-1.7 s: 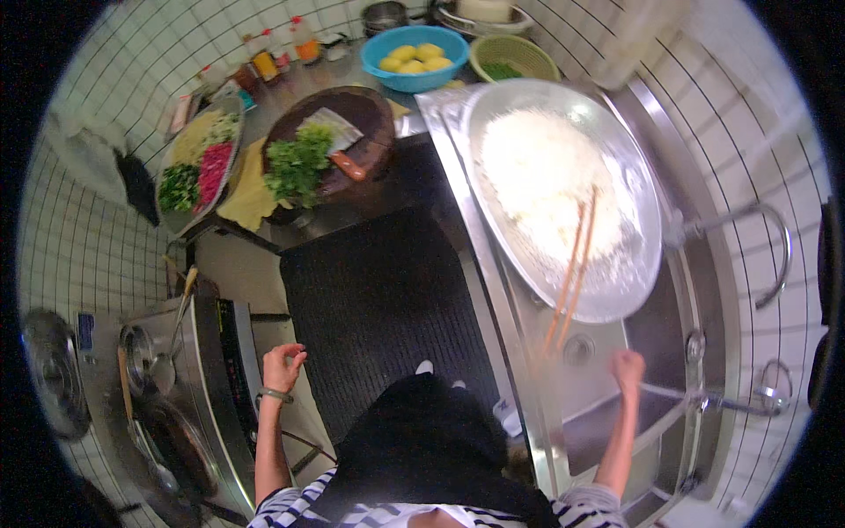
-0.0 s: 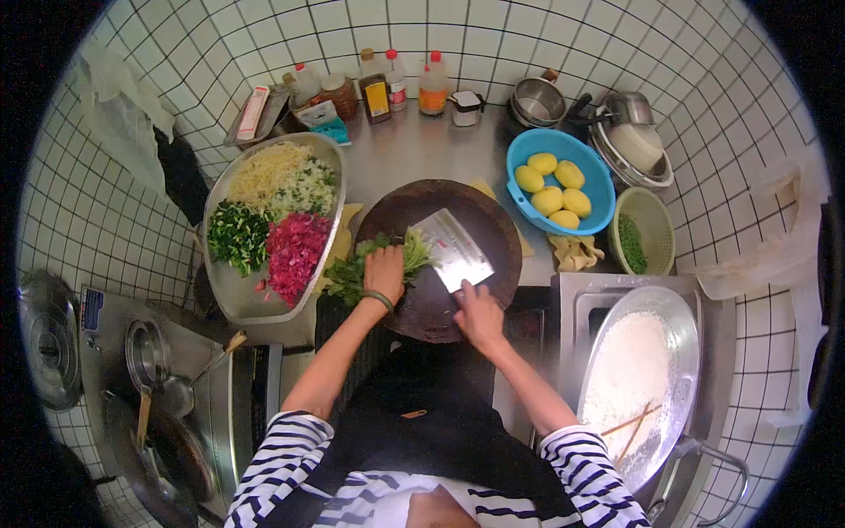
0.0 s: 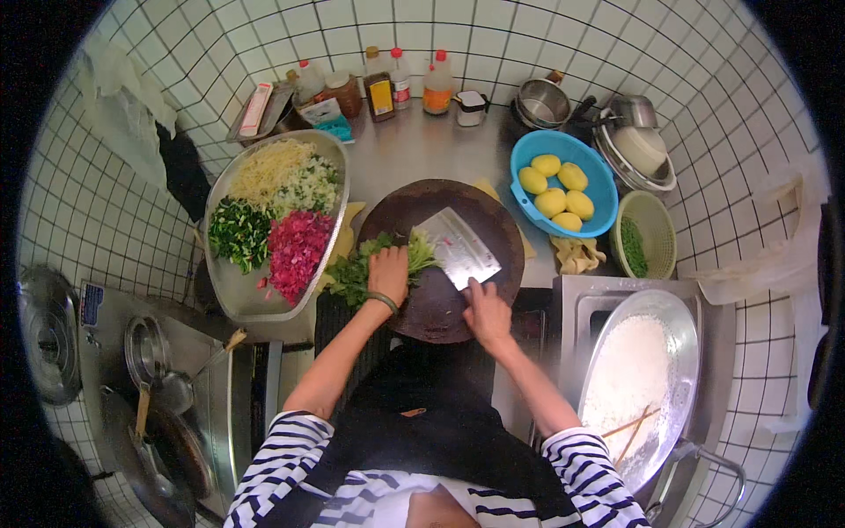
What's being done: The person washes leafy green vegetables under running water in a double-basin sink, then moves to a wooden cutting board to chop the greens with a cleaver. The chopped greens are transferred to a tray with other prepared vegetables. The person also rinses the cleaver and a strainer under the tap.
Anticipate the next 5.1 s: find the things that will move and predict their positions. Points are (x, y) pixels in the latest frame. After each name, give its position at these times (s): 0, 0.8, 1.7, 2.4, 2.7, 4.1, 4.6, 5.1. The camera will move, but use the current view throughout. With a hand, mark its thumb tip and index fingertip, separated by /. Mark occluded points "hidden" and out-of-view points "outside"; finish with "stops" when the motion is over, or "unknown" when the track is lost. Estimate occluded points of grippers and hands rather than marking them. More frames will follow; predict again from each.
steel cleaver with wooden handle: (459, 252) (467, 234) (469, 233) (463, 237) (445, 243) (437, 248) (436, 234) (437, 252)
left hand: (398, 276)/(400, 248) (428, 269)/(421, 249) (426, 271)/(434, 252) (430, 267)/(431, 257) (431, 268)/(433, 257) (438, 274)/(435, 256) (434, 271)/(431, 257) (429, 272)/(426, 263)
right hand: (471, 309)/(473, 282) (435, 266)/(427, 248) (486, 271)/(491, 272) (485, 278)/(488, 274) (467, 280)/(470, 276) (466, 276)/(468, 271) (464, 273)/(469, 273) (459, 281)/(466, 279)

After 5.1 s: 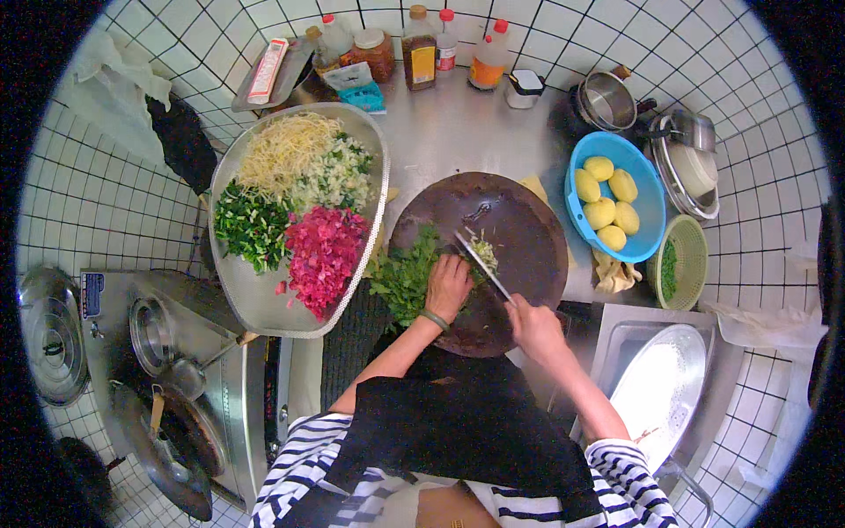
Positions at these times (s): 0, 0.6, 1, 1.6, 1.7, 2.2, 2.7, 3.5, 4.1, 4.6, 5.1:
steel cleaver with wooden handle: (483, 267) (476, 260) (466, 269) (504, 247) (487, 255) (458, 251) (465, 258) (457, 262) (461, 274) (487, 248) (469, 257)
bunch of leafy green herbs: (416, 275) (424, 272) (426, 272) (440, 269) (438, 270) (437, 269) (439, 265) (444, 268) (446, 271) (446, 263) (450, 265)
left hand: (466, 276)/(465, 268) (455, 283)/(455, 272) (451, 281)/(452, 273) (451, 284)/(456, 259) (451, 280)/(450, 255) (454, 278)/(455, 268) (452, 275)/(453, 265) (449, 282)/(449, 275) (446, 283)/(445, 278) (440, 285)/(441, 264) (438, 279)/(444, 264)
right hand: (502, 297)/(507, 292) (499, 300)/(504, 297) (490, 305)/(498, 308) (516, 298)/(517, 298) (507, 300)/(509, 297) (487, 289)/(494, 290) (491, 298)/(499, 298) (484, 304)/(492, 306) (484, 308)/(492, 314) (508, 298)/(510, 289) (492, 302)/(497, 298)

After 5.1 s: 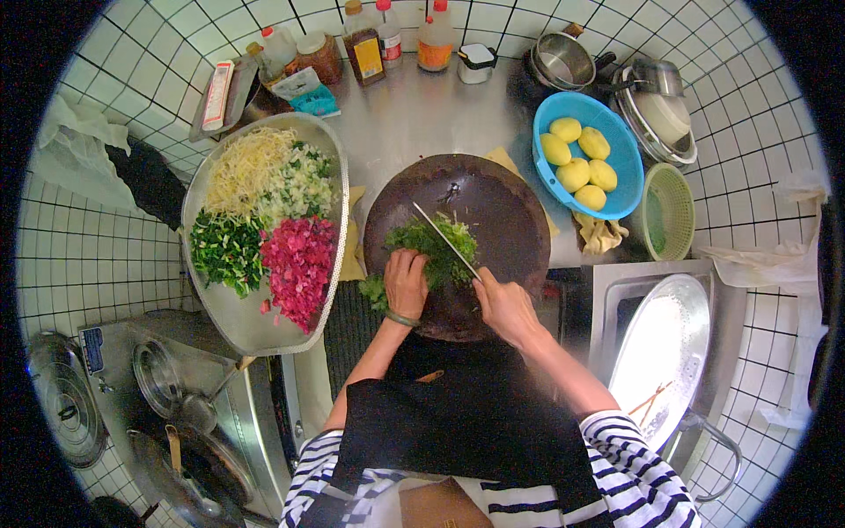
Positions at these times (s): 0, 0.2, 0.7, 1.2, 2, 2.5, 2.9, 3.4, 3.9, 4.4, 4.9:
steel cleaver with wooden handle: (445, 242) (428, 236) (448, 220) (429, 249) (420, 237) (443, 225) (428, 235) (423, 248) (428, 243) (421, 230) (429, 240)
bunch of leafy green herbs: (428, 253) (427, 249) (431, 247) (438, 249) (434, 247) (443, 250) (444, 240) stops
left hand: (419, 269)/(421, 253) (426, 272)/(426, 260) (423, 267)/(413, 256) (418, 264)/(415, 257) (409, 271)/(411, 263) (418, 278)/(415, 253) (408, 266)/(406, 250) (419, 285)/(418, 266) (413, 266)/(409, 260) (418, 283)/(416, 268) (412, 263)/(401, 254)
right hand: (476, 283)/(481, 278) (459, 273)/(467, 271) (471, 268)/(474, 265) (459, 279)/(466, 277) (453, 275)/(459, 273) (468, 268)/(471, 272) (455, 272)/(461, 273) (450, 282)/(460, 285) (455, 276)/(463, 279) (444, 265)/(449, 270) (453, 277)/(459, 281)

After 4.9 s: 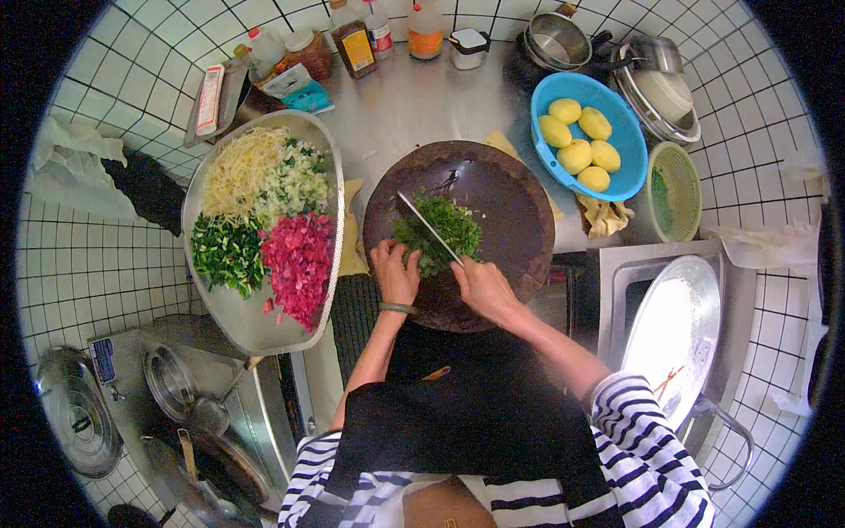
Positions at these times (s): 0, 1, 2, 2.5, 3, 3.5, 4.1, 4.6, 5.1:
steel cleaver with wooden handle: (429, 230) (444, 216) (423, 216) (425, 228) (423, 224) (410, 232) (410, 232) (401, 249) (529, 237)
left hand: (415, 254)/(403, 245) (425, 261)/(420, 253) (418, 264)/(416, 253) (418, 258)/(415, 254) (416, 258)/(414, 249) (418, 273)/(414, 263) (411, 262)/(407, 256) (405, 279)/(401, 276) (443, 243)/(394, 216)
right hand: (455, 267)/(462, 270) (473, 255)/(479, 260) (450, 254)/(460, 260) (450, 262)/(463, 269) (455, 262)/(467, 266) (443, 262)/(455, 267) (441, 267)/(455, 273) (434, 283)/(449, 287) (545, 261)/(534, 278)

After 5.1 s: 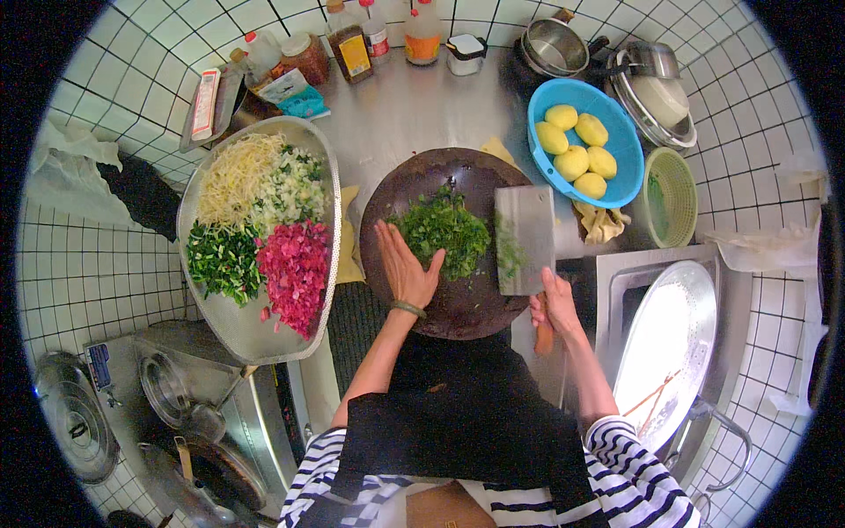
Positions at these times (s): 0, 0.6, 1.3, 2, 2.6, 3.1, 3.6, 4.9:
steel cleaver with wooden handle: (526, 244) (477, 253) (259, 238) (453, 199) (489, 186) (476, 242) (533, 270) (337, 206)
bunch of leafy green herbs: (444, 232) (453, 228) (239, 243) (248, 221) (238, 233) stops
left hand: (440, 251)/(390, 224) (479, 257)/(451, 220) (288, 230)/(220, 224) (238, 202)/(219, 194) (267, 184)/(299, 200) (404, 216)/(411, 217) (416, 255)/(420, 244) (180, 213)/(202, 214)
right hand: (542, 268)/(530, 286) (488, 279)/(486, 296) (280, 248)/(296, 267) (491, 232)/(493, 249) (508, 200)/(509, 218) (509, 262)/(516, 270) (539, 293)/(533, 308) (368, 258)/(375, 256)

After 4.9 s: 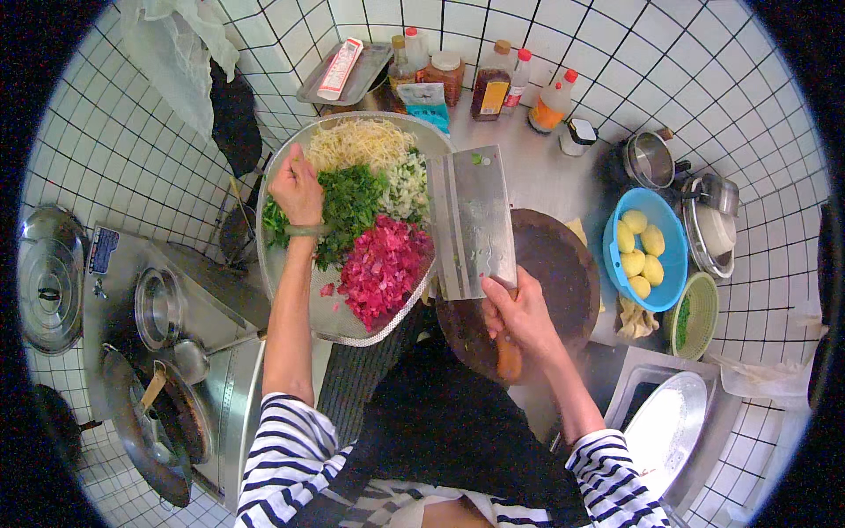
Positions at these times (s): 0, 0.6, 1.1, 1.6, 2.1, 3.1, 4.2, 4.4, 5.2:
steel cleaver with wooden handle: (473, 227) (414, 196) (368, 212) (544, 251) (578, 335) (488, 265) outside outside outside
left hand: (295, 154)/(314, 168) (368, 218)/(373, 172) (431, 267)/(423, 193) (301, 181)/(299, 169) (473, 287)/(478, 278) (333, 234)/(325, 209) outside outside outside
right hand: (484, 283)/(486, 284) (446, 282)/(424, 242) (449, 288)/(417, 273) (554, 332)/(555, 316) (567, 366)/(562, 376) (506, 335)/(511, 333) outside outside outside

